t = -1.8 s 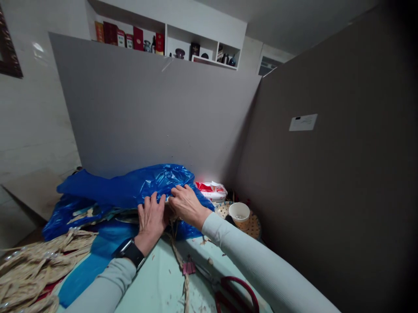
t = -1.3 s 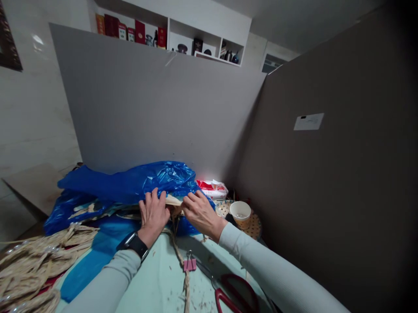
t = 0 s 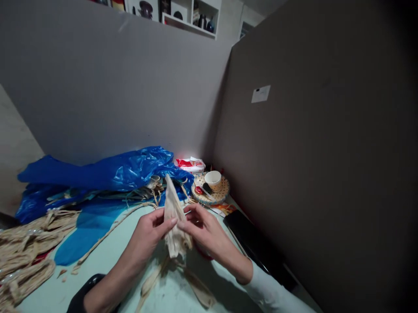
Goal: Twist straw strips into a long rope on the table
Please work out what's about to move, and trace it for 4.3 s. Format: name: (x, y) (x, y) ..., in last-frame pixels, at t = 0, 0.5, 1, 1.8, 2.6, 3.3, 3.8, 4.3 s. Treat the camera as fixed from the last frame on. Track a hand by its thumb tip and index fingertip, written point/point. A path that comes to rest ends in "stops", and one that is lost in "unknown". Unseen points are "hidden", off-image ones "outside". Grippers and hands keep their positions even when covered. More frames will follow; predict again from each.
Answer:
pale straw husk strip: (174, 219) (183, 222) (184, 230) (205, 208) (184, 228) (228, 204) (191, 227) (182, 233)
bunch of split straw husk strips: hidden hidden hidden (149, 218) hidden (142, 210) (159, 218) (166, 221)
left hand: (180, 217)/(180, 216) (186, 227)/(185, 223) (184, 232)/(183, 234) (160, 215)/(159, 212) (188, 228)/(185, 226) (152, 211)/(149, 210) (171, 221)/(169, 226) (190, 229)/(182, 230)
right hand: (179, 222)/(180, 218) (182, 226)/(186, 230) (180, 231)/(181, 237) (204, 213)/(202, 206) (184, 228)/(185, 234) (221, 203)/(220, 208) (188, 224)/(189, 229) (184, 229)/(187, 235)

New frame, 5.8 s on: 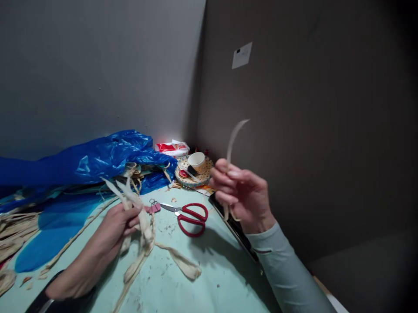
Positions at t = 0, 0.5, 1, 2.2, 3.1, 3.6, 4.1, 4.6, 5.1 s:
pale straw husk strip: (229, 165) (251, 166) (238, 181) (163, 232) (169, 225) (159, 238) (154, 240) (148, 255) (157, 257)
bunch of split straw husk strips: (134, 209) (200, 210) hidden (223, 207) stops
left hand: (152, 207)/(142, 214) (220, 206)/(217, 207) unknown
right hand: (227, 175)/(227, 175) (243, 157)/(237, 158) (235, 158)/(226, 161) (165, 243)/(167, 249) (160, 242)/(164, 244) (165, 224)/(170, 242) (160, 239)/(163, 242) (163, 240)/(165, 242) (159, 240)/(161, 246)

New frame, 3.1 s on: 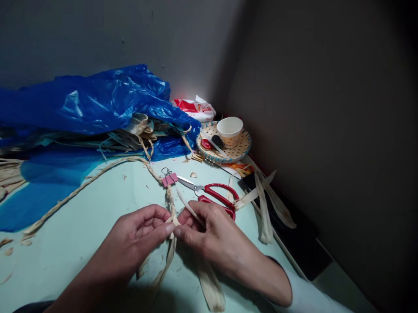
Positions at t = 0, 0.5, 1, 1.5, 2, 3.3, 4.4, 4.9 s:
pale straw husk strip: (189, 209) (176, 225) (168, 226) (160, 245) (173, 252) (164, 253) (166, 260) hidden
left hand: (180, 223)/(173, 227) (175, 222)/(171, 227) (176, 227)/(170, 227) (172, 225)/(173, 224) unknown
right hand: (177, 230)/(182, 234) (188, 210)/(192, 236) (176, 226)/(180, 230) (180, 227)/(182, 229) (175, 228)/(178, 236) (182, 229)/(176, 234) (181, 238)/(186, 259) (172, 291)/(160, 271)

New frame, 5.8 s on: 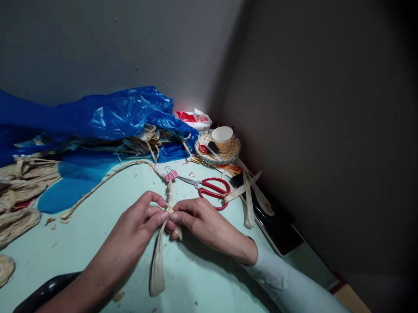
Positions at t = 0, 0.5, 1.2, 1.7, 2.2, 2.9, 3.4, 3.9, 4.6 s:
left hand: (172, 207)/(166, 206) (175, 218)/(171, 221) (174, 219)/(166, 231) (169, 240)/(177, 233) (164, 209)/(164, 211) (179, 215)/(172, 233) (180, 217)/(181, 221) (179, 221)/(181, 217) (173, 218)/(169, 226)
right hand: (171, 213)/(173, 231) (173, 213)/(176, 228) (175, 216)/(177, 234) (174, 215)/(179, 235) (175, 211)/(179, 229) (188, 226)/(183, 225) (176, 240)/(169, 227) (174, 215)/(172, 218) (170, 221)/(173, 228)

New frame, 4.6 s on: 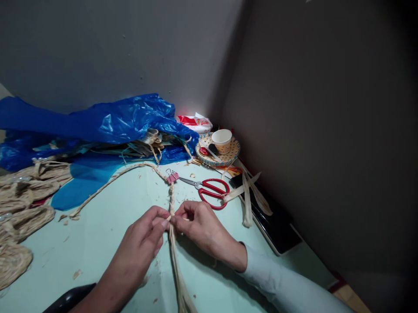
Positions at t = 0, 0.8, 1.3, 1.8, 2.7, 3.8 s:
left hand: (174, 215)/(171, 223) (176, 250)/(184, 242) (179, 217)/(177, 228) (177, 221)/(167, 235) (176, 221)/(169, 232) unknown
right hand: (171, 218)/(174, 225) (169, 222)/(172, 227) (173, 222)/(172, 225) (183, 224)/(185, 235) (175, 219)/(174, 221) (177, 225)/(184, 240)

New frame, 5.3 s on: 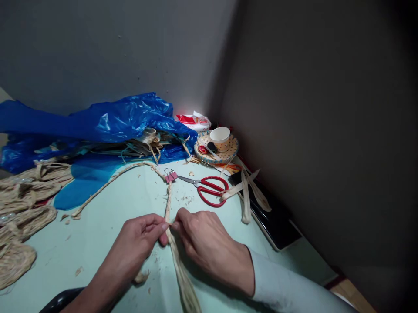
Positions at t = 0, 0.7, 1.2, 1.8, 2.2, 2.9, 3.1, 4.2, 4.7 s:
left hand: (174, 223)/(170, 235) (172, 225)/(169, 224) (173, 227)/(167, 223) (169, 230)/(166, 240) (169, 260)/(180, 246) (174, 221)/(175, 225) (173, 225)/(174, 233) (170, 228)/(176, 234) (174, 230)/(167, 221)
right hand: (176, 227)/(179, 232) (170, 216)/(169, 217) (172, 225)/(164, 238) (174, 228)/(176, 235) (173, 228)/(171, 235) (166, 224)/(164, 237) (173, 227)/(166, 243) (174, 222)/(172, 227) (170, 229)/(167, 239)

